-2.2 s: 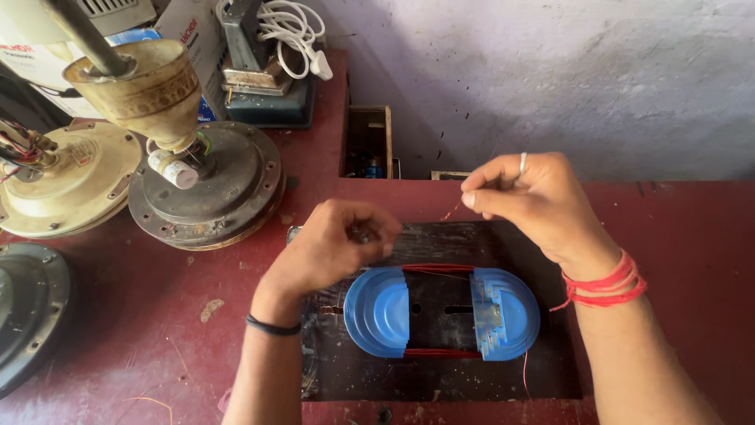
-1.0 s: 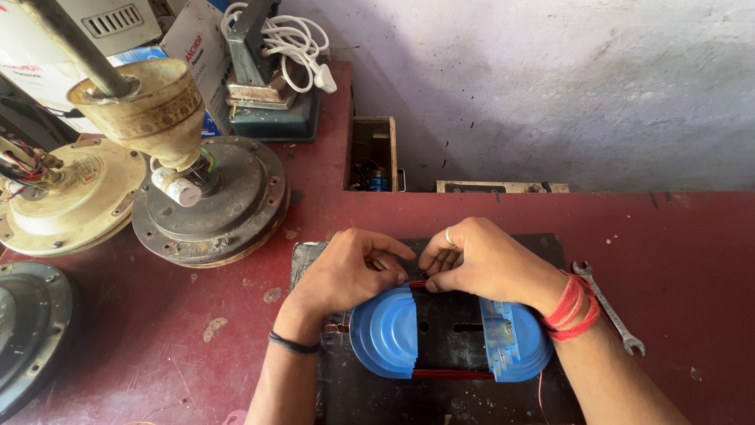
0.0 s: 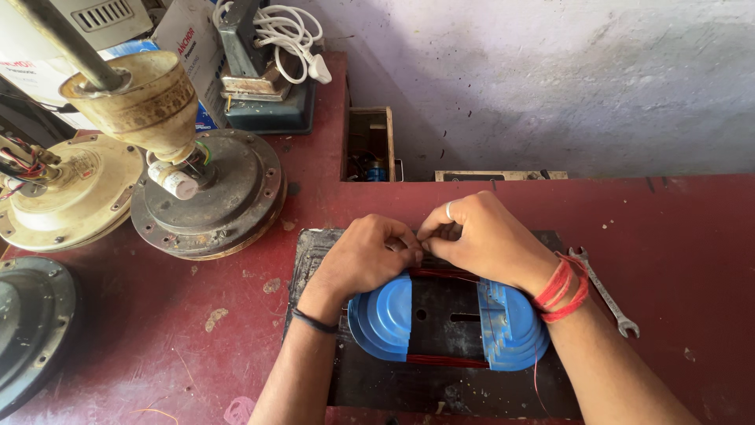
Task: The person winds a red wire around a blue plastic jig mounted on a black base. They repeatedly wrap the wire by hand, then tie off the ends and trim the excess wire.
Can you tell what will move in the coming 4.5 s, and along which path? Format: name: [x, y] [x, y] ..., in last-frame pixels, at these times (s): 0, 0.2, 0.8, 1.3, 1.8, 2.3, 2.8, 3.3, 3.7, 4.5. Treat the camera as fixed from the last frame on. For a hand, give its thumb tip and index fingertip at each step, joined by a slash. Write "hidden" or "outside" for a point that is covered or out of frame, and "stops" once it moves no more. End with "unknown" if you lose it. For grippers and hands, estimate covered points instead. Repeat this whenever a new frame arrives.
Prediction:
short thin copper tie wire: [421, 249] [422, 246] [424, 255] hidden hidden hidden [412, 248] [410, 218] [431, 193] [426, 225]
left hand: [413, 254]/[418, 253] [419, 257]/[421, 251] [415, 254]/[422, 250] [417, 267]/[416, 237] [405, 262]/[417, 256] [413, 254]/[417, 248] [401, 226]/[403, 226] [409, 203]/[415, 205] [406, 198]/[410, 194] [427, 231]/[429, 223]
right hand: [436, 243]/[424, 236] [430, 238]/[422, 231] [436, 255]/[429, 246] [435, 257]/[424, 251] [440, 299]/[426, 279] [439, 304]/[415, 286] [426, 268]/[423, 257] [416, 227]/[416, 218] [458, 197]/[453, 191] [433, 221]/[431, 215]

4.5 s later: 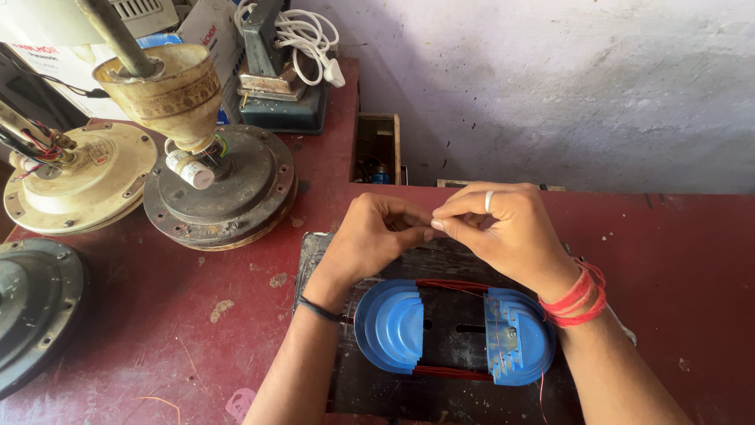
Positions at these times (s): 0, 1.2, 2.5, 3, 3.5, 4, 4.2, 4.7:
short thin copper tie wire: [432, 224] [436, 247] [433, 247] [431, 254] [436, 264] stops
left hand: [432, 231]/[434, 223] [419, 253]/[425, 247] [420, 257]/[425, 256] [422, 263]/[427, 259] [436, 288]/[431, 280] [426, 265]/[430, 263] [427, 274]/[429, 268] [418, 278]/[426, 251]
right hand: [439, 220]/[437, 214] [450, 256]/[452, 253] [444, 246]/[440, 240] [442, 249]/[437, 252] [438, 251]/[437, 262] stops

